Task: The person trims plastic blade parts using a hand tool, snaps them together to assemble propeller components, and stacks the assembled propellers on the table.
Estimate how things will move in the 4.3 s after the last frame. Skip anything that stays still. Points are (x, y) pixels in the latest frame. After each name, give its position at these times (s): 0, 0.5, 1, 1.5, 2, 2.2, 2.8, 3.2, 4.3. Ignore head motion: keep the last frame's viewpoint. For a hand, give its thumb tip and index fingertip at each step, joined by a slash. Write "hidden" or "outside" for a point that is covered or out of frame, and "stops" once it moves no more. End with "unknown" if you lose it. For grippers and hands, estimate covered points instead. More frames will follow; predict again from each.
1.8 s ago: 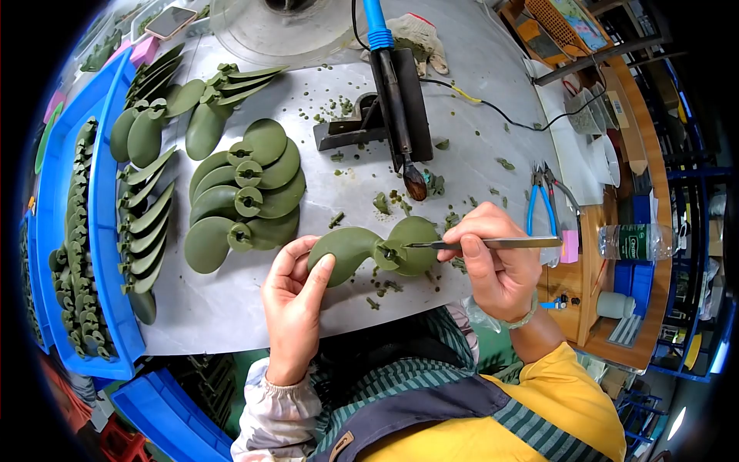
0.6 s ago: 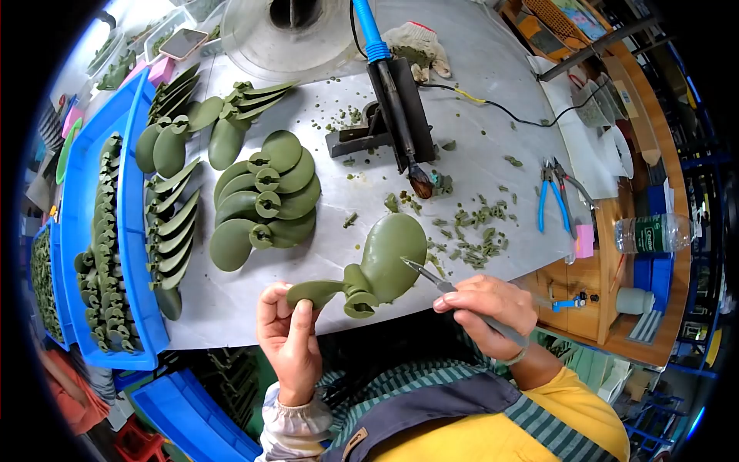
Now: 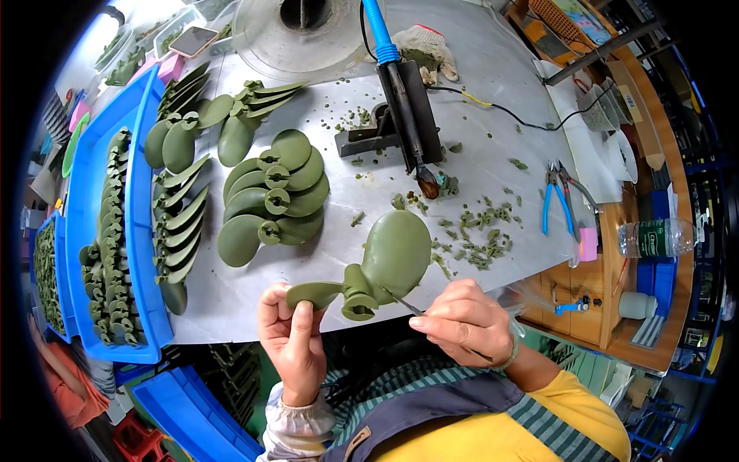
metal scalpel: (439, 325) (451, 308) (443, 308) (520, 223) (507, 249) (473, 284) (485, 294) (474, 303) (493, 270)
green two-blade propeller: (358, 292) (308, 302) (264, 259) stops
small green plastic hub piece: hidden hidden hidden hidden (472, 258) (434, 301) (388, 288) (390, 287) (411, 265)
left hand: (301, 304)/(285, 283) (261, 312)/(248, 293) (220, 264)/(203, 246) (223, 241)/(221, 239) (411, 313)/(416, 293) (430, 313)/(435, 286) (380, 293)/(383, 276) (384, 296)/(386, 277) (210, 229)/(211, 218)
right hand: (426, 332)/(416, 318) (439, 319)/(431, 304) (443, 324)/(431, 305) (513, 224)/(510, 217) (484, 265)/(487, 252) (447, 309)/(449, 289) (459, 297)/(451, 285) (445, 303)/(440, 293) (491, 262)/(472, 261)

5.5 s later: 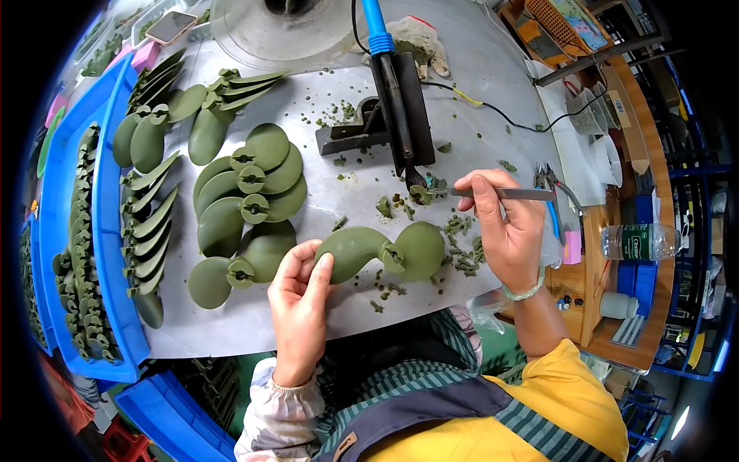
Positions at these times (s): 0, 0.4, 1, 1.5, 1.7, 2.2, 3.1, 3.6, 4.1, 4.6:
metal scalpel: (491, 193) (491, 192) (495, 213) (486, 243) (484, 244) (499, 264) (442, 345) (453, 336) (445, 348) (452, 347)
green two-blade propeller: (390, 255) (390, 254) (390, 252) (391, 250) (391, 250) (395, 270) (350, 299) (250, 333) (244, 283) (239, 248)
small green plastic hub piece: (420, 194) (420, 193) (410, 215) (399, 244) (399, 243) (404, 268) hidden hidden hidden hidden
right hand: (472, 184)/(465, 183) (472, 183)/(465, 182) (477, 201)/(464, 207) (468, 234)/(455, 237) (459, 235)/(450, 237) (478, 264)/(473, 259) (426, 347)/(427, 332) (441, 339)/(435, 325) (432, 352)/(427, 341) (441, 351)/(438, 337)

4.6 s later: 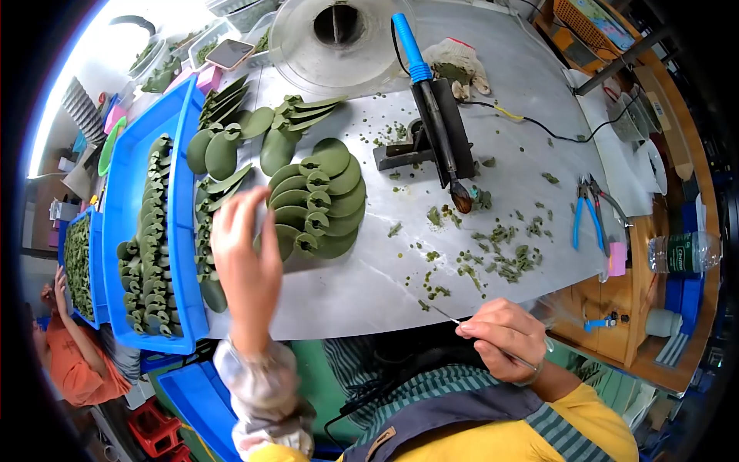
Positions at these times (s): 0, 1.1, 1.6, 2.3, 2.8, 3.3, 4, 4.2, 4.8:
metal scalpel: (479, 336) (531, 286) (526, 264) (533, 279) (507, 309) (512, 307) (535, 281) (555, 240) (521, 192)
green two-blade propeller: (281, 122) (281, 122) (281, 122) (281, 122) (281, 122) (281, 122) (298, 124) (293, 168) (424, 259)
small green plastic hub piece: hidden (495, 283) (426, 303) (432, 298) (436, 292) (437, 295) (457, 268) (482, 229) (460, 202)
left hand: (270, 212)/(260, 184) (455, 321)/(462, 298) (416, 302)/(420, 288) (423, 301)/(422, 287) (425, 300)/(422, 288) (271, 181)/(265, 170) (260, 143)/(256, 128) (252, 192)/(248, 166) (382, 263)/(378, 243)
right hand: (470, 341)/(467, 325) (503, 289)/(511, 272) (512, 256)/(508, 239) (526, 270)/(512, 270) (494, 307)/(487, 303) (513, 302)/(498, 303) (541, 272)/(519, 273) (557, 230)/(538, 236) (506, 182)/(503, 190)

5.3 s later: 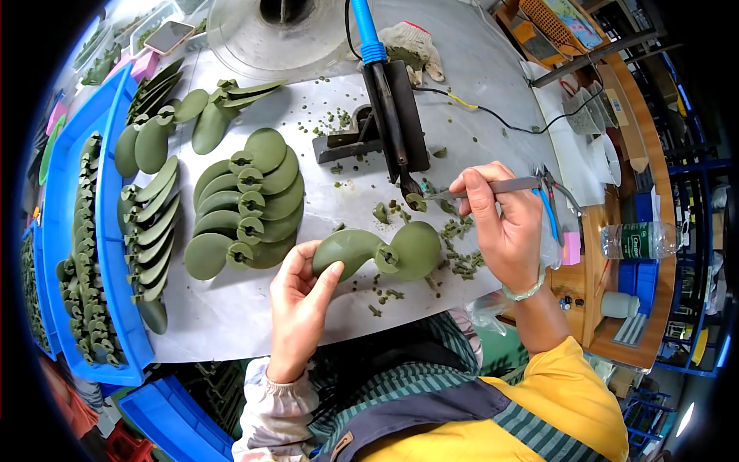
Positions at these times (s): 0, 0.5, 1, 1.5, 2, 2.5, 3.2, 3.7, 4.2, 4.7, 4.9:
metal scalpel: (485, 189) (482, 188) (491, 225) (471, 248) (489, 275) (447, 330) (424, 348) (522, 250) (479, 216) (441, 308) (448, 300)
green two-blade propeller: (386, 258) (386, 257) (386, 255) (387, 253) (390, 273) (340, 295) (338, 311) (223, 281) stops
small green plastic hub piece: (416, 201) (414, 201) (409, 230) (392, 248) (396, 272) hidden hidden hidden hidden hidden hidden
left hand: (340, 266)/(333, 246) (340, 266)/(333, 246) (339, 265)/(333, 245) (338, 266)/(333, 246) (336, 281)/(327, 260) (299, 311)/(281, 290) (290, 328)/(269, 304) (199, 299)/(180, 278) (267, 328)/(266, 313) (395, 346)/(394, 327) (383, 344)/(389, 322)
right hand: (464, 180)/(460, 185) (459, 179)/(457, 179) (467, 209)/(460, 219) (442, 242)/(445, 243) (463, 270)/(466, 269) (429, 335)/(428, 317) (424, 356)/(420, 341) (491, 253)/(497, 237) (455, 223)/(464, 214) (412, 341)/(410, 326) (417, 328)/(410, 305)

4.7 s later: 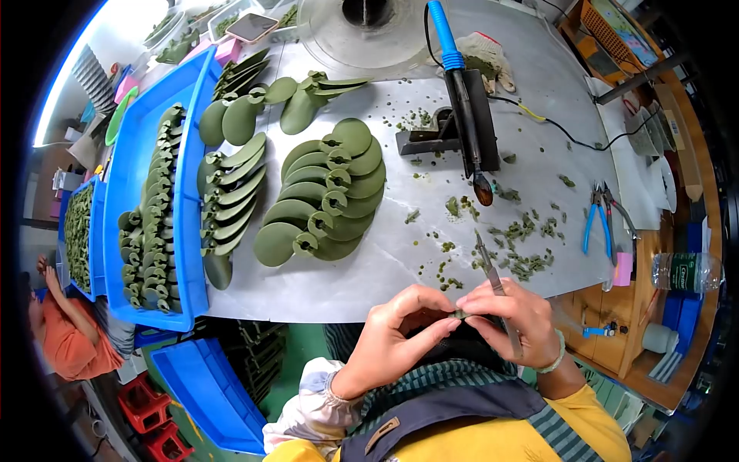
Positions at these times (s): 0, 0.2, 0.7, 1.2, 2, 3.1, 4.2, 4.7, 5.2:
metal scalpel: (498, 291) (505, 283) (508, 306) (496, 309) (526, 298) (546, 193) (543, 192) (535, 245) (526, 249)
green two-blade propeller: (308, 84) (308, 84) (308, 84) (308, 84) (306, 87) (435, 255) (450, 248) stops
small green plastic hub piece: (460, 314) (448, 312) (411, 286) (417, 286) (450, 278) (486, 196) (483, 193) (462, 232) (457, 238)
left hand: (450, 324)/(452, 306) (440, 320)/(449, 301) (407, 293)/(411, 273) (415, 295)/(416, 273) (300, 119)/(292, 92) (398, 256)/(390, 229) (415, 247)/(408, 223) stops
right hand: (467, 321)/(469, 302) (474, 307)/(472, 281) (488, 306)/(482, 297) (473, 307)/(470, 297) (517, 292)/(508, 289) (531, 182)/(526, 188) (527, 180)/(522, 184) (509, 231)/(509, 233) (502, 234)/(499, 239)

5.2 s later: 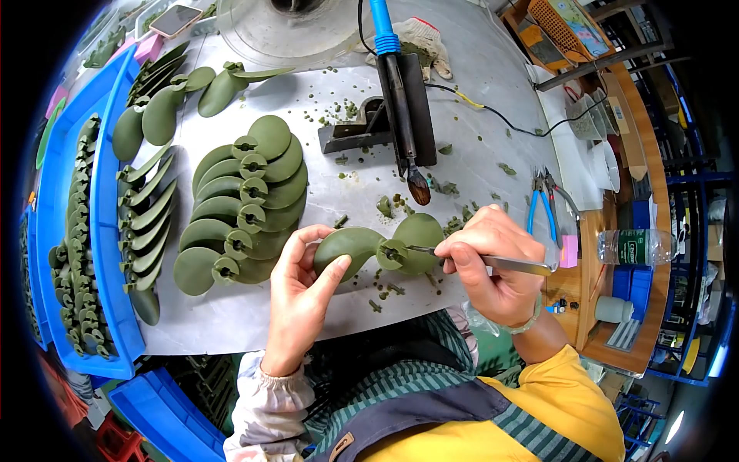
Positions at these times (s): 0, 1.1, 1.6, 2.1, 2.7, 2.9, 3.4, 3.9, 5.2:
metal scalpel: (480, 259) (449, 329) (493, 346) (502, 193) (502, 239) (456, 316) (498, 309) (479, 323) (516, 298)
green two-blade propeller: (390, 253) (358, 305) (336, 337) (217, 293) (228, 297) stops
green two-blade propeller: (233, 70) (233, 70) (233, 70) (233, 70) (233, 70) (233, 70) (233, 70) (233, 70) (213, 81)
small green plastic hub piece: hidden hidden hidden hidden (455, 239) (405, 311) (381, 306) (387, 307) (423, 292)
left hand: (346, 260)/(334, 231) (313, 321)/(284, 292) (289, 344)/(264, 318) (196, 303)/(175, 275) (363, 335)/(369, 315) (407, 323)/(404, 298) (377, 314)/(375, 293) (377, 317)/(374, 297) (183, 99)/(186, 76)
right hand: (450, 244)/(447, 250) (433, 344)/(436, 330) (465, 338)/(453, 324) (483, 191)/(487, 181) (464, 254)/(476, 249) (420, 327)/(430, 328) (475, 311)/(465, 296) (448, 323)/(445, 319) (508, 286)/(487, 292)

